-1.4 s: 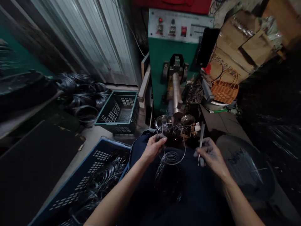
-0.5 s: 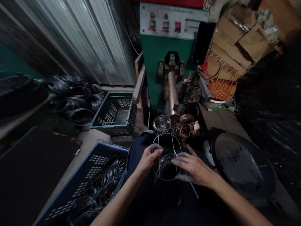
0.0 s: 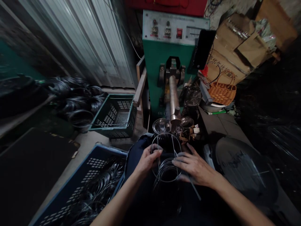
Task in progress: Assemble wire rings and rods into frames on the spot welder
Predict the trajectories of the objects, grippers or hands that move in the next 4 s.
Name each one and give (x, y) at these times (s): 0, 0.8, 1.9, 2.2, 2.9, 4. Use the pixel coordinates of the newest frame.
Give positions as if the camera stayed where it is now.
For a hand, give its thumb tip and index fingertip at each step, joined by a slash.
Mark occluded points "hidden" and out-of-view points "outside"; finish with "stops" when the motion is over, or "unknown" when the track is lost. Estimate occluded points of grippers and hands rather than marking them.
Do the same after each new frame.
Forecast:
wire ring frame: (166, 157) (166, 155) (161, 122) (174, 152) hidden hidden
bunch of thin metal rods: (191, 181) (192, 178) (189, 120) (200, 146) (205, 140) (196, 159)
left hand: (163, 150)/(160, 151) (163, 148)/(160, 148) (159, 117)/(157, 118) (169, 141)/(167, 145) (158, 183)/(158, 183) (160, 189)/(160, 190)
right hand: (179, 178)/(171, 163) (179, 175)/(172, 161) (173, 121)/(177, 124) (184, 143)/(189, 148) (198, 140)/(197, 138) (194, 166)/(197, 166)

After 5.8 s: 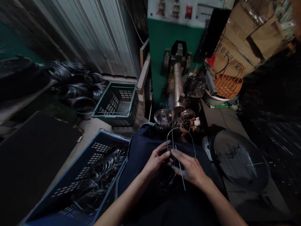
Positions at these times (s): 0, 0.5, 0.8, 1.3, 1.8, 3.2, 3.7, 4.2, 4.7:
wire ring frame: (181, 148) (183, 139) (184, 138) (181, 133) (177, 109) (167, 152) (167, 148) (167, 143) (166, 141)
bunch of thin metal rods: (180, 168) (184, 162) (185, 161) (178, 146) (187, 128) hidden hidden hidden hidden
left hand: (171, 152)/(170, 141) (174, 146)/(172, 135) (174, 144)/(172, 133) (173, 135)/(171, 126) (170, 112)/(168, 107) (164, 140)/(162, 144) (164, 137)/(163, 141) (163, 132)/(163, 136) (162, 129)/(163, 133)
right hand: (176, 167)/(170, 151) (179, 162)/(173, 147) (180, 159)/(173, 144) (177, 151)/(174, 142) (179, 124)/(179, 124) (176, 176)/(171, 149) (177, 171)/(172, 146) (177, 166)/(171, 141) (176, 161)/(170, 138)

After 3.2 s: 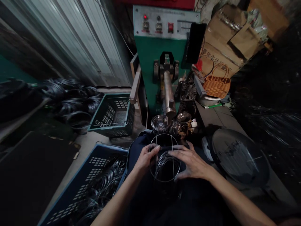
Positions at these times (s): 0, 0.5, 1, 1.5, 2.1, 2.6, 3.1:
wire ring frame: (165, 158) (165, 154) (164, 149) (163, 146) (159, 118) (159, 116) (179, 135)
left hand: (160, 146)/(159, 151) (161, 143)/(160, 147) (159, 138)/(160, 142) (158, 136)/(159, 139) (157, 113)/(155, 116) (156, 110)/(155, 113) (175, 141)/(176, 141)
right hand: (177, 181)/(169, 154) (177, 177)/(169, 151) (177, 171)/(168, 147) (175, 166)/(167, 144) (169, 116)/(171, 118) (166, 115)/(170, 117) (185, 133)/(188, 136)

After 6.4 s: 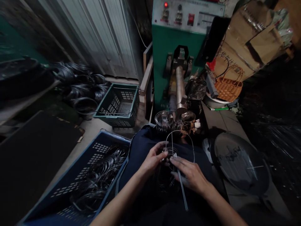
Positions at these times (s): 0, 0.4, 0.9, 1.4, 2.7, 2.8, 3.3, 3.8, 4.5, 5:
wire ring frame: (180, 149) (182, 148) (184, 144) (184, 140) (178, 111) (178, 112) (170, 138) (167, 150) (167, 146) (168, 146)
bunch of thin metal rods: (182, 183) (182, 178) (184, 174) (187, 171) (190, 138) (190, 137) (200, 165) (201, 163) (191, 175) (194, 172)
left hand: (169, 152)/(168, 145) (172, 151)/(170, 142) (173, 147)/(171, 137) (175, 144)/(173, 135) (170, 113)/(169, 108) (171, 113)/(169, 107) (169, 130)/(167, 132) (164, 143)/(162, 146) (164, 138)/(162, 141) (165, 135)/(163, 138)
right hand: (175, 173)/(169, 159) (177, 168)/(170, 155) (179, 164)/(172, 152) (181, 162)/(174, 150) (181, 124)/(181, 125) (181, 124)/(181, 125) (188, 152)/(182, 148) (186, 165)/(186, 160) (178, 164)/(172, 153) (179, 160)/(174, 151)

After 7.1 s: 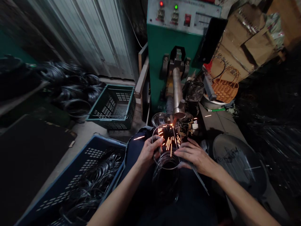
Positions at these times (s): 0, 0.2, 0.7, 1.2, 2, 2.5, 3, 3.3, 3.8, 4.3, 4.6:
wire ring frame: (166, 147) (166, 147) (163, 117) (162, 115) (188, 127) hidden hidden hidden hidden hidden hidden
wire ring frame: hidden hidden hidden hidden hidden hidden hidden hidden hidden (184, 193) (183, 165)
bunch of thin metal rods: (198, 176) (197, 176) (195, 124) (195, 119) (205, 124) (203, 143) (195, 149) (193, 150) (190, 159) (245, 181) (197, 200)
left hand: (163, 139)/(162, 141) (163, 138)/(161, 141) (162, 112)/(158, 114) (161, 112)/(158, 114) (180, 155)/(178, 146) (156, 172)/(158, 171) (157, 191)/(156, 191) (156, 194)/(153, 196) (157, 194)/(162, 187) (161, 192)/(167, 178) (172, 171)/(170, 160)
right hand: (180, 166)/(174, 154) (179, 165)/(173, 154) (179, 121)/(178, 122) (180, 117)/(181, 122) (197, 121)/(198, 123) (196, 149)/(195, 147) (193, 156)/(196, 155) (192, 156)/(195, 157) (195, 167)/(195, 168) (217, 174)/(217, 171) (189, 191)/(185, 174)

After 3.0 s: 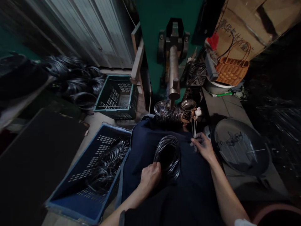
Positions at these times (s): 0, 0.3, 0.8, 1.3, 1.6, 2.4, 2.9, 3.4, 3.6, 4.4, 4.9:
wire ring frame: hidden hidden hidden (180, 169) (181, 147) (180, 135) (181, 129) (181, 127) (181, 127) (173, 99) (164, 112)
bunch of thin metal rods: (194, 133) (192, 134) (189, 142) (239, 159) (193, 175) (181, 161) (182, 156) (184, 155) (184, 153) (186, 124) (184, 139)
left hand: (159, 169)/(158, 169) (158, 171)/(156, 173) (158, 171)/(163, 165) (159, 168)/(165, 158) (171, 152)/(169, 143) (171, 142)/(168, 138) (171, 137)/(169, 133) (171, 135)/(169, 130) (171, 134)/(168, 130) (166, 102)/(163, 103) (165, 106)/(164, 108)
right hand: (192, 139)/(195, 139) (190, 139)/(194, 140) (192, 149)/(193, 150) (213, 153)/(213, 150) (186, 168)/(182, 154) (175, 155)/(169, 144) (175, 149)/(169, 140) (177, 147)/(171, 138) (177, 147)/(171, 138) (177, 114)/(176, 114) (174, 125)/(172, 126)

